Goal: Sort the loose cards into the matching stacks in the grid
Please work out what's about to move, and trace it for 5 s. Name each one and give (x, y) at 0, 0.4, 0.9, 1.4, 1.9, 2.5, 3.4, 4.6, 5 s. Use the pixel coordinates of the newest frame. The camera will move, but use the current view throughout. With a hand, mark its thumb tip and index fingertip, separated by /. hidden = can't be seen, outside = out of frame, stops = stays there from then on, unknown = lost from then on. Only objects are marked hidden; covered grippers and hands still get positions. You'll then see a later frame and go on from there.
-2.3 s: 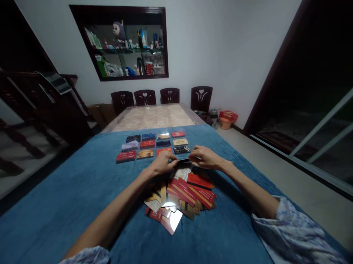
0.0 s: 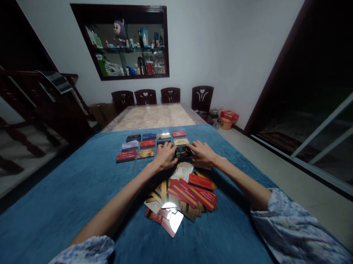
left hand: (176, 159)/(179, 150) (177, 153)/(177, 148) (175, 155)/(177, 151) (176, 155)/(177, 151) (176, 155)/(178, 150) (176, 155)/(178, 151) (178, 158)/(181, 156) (191, 188)/(194, 185) (192, 182)/(193, 185)
right hand: (192, 157)/(186, 148) (191, 151)/(186, 145) (190, 153)/(186, 148) (190, 153)/(186, 148) (190, 154)/(186, 149) (190, 153)/(187, 147) (205, 160)/(202, 160) (208, 193)/(208, 187) (209, 185)/(207, 187)

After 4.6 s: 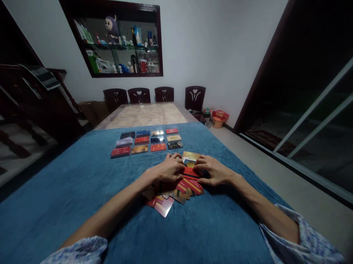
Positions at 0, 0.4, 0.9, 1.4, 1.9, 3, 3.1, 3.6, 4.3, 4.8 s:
red card with black stripe: (191, 172) (190, 170) (190, 163) (189, 162) (187, 160) (185, 157) (185, 156) (183, 157) (161, 151) (147, 144)
left hand: (182, 178)/(185, 176) (183, 173)/(184, 176) (177, 164)/(187, 164) (179, 162)/(187, 158) (176, 162)/(184, 156) (176, 161)/(182, 151) (175, 162)/(182, 150) (174, 162)/(178, 153) (153, 159)/(157, 151) (143, 149)/(143, 144)
right hand: (197, 181)/(197, 177) (198, 175)/(196, 176) (199, 163)/(195, 165) (197, 162)/(192, 158) (194, 164)/(191, 155) (193, 161)/(190, 151) (193, 161)/(189, 151) (189, 162)/(185, 152) (169, 157)/(166, 149) (153, 149)/(154, 143)

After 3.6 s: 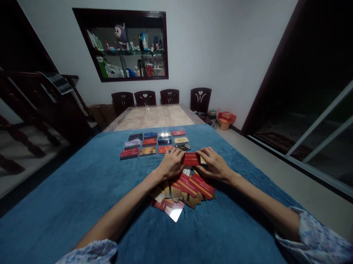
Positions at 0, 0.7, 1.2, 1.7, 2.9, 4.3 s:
red card with black stripe: (191, 159) (168, 153) (153, 145) (150, 141) stops
left hand: (183, 164)/(186, 155) (161, 160)/(165, 152) (150, 151)/(151, 145) (144, 147)/(148, 141) (143, 147)/(147, 145) (170, 163)/(175, 160)
right hand: (198, 164)/(194, 154) (176, 159)/(174, 151) (161, 150)/(161, 144) (156, 146)/(155, 140) (156, 146)/(156, 142) (184, 153)/(183, 156)

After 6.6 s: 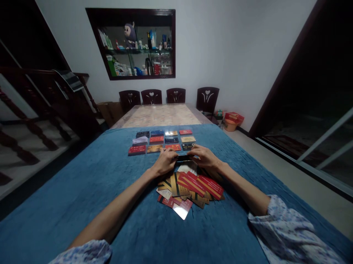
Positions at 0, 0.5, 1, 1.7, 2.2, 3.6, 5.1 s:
black card with white back: (184, 158) (182, 157) (182, 156) (184, 152) (188, 147) stops
left hand: (176, 159)/(179, 159) (174, 159)/(180, 153) (173, 160)/(179, 154) (174, 157)/(180, 148) (180, 154)/(183, 142) (184, 151)/(184, 149) (182, 201)/(182, 178)
right hand: (191, 157)/(186, 157) (191, 158)/(185, 153) (192, 161)/(184, 152) (191, 156)/(187, 147) (196, 151)/(189, 140) (195, 150)/(191, 145) (179, 173)/(175, 168)

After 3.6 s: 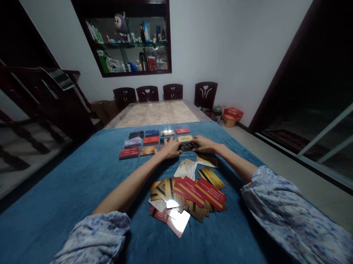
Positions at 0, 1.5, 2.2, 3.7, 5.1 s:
gold card with black stripe: (158, 191) hidden (156, 179) (158, 173) (149, 168)
left hand: (181, 152)/(181, 149) (178, 213)/(178, 185) (148, 188)/(158, 183) (144, 178)/(151, 178) (137, 174)/(141, 168)
right hand: (193, 151)/(189, 144) (175, 179)/(170, 173) (168, 184)/(159, 179) (168, 173)/(166, 175) (147, 168)/(143, 166)

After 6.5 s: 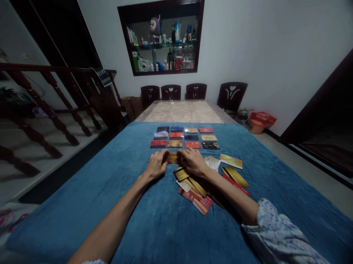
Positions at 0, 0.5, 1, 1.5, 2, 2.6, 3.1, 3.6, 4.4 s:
gold card with black stripe: (173, 158) (173, 157) (173, 151) (175, 143) (174, 143) (175, 143) (175, 143) (175, 144) hidden
left hand: (165, 162)/(169, 154) (167, 163)/(170, 152) (166, 157)/(170, 147) (168, 148)/(171, 142) (167, 147)/(168, 146) (167, 148)/(169, 146) (166, 148)/(170, 147) (167, 148)/(170, 148) (180, 152)/(188, 151)
right hand: (182, 161)/(178, 154) (182, 161)/(179, 152) (180, 156)/(179, 148) (180, 148)/(180, 144) (180, 148)/(180, 145) (182, 149)/(181, 147) (182, 149)/(181, 146) (182, 147)/(181, 146) (202, 150)/(200, 149)

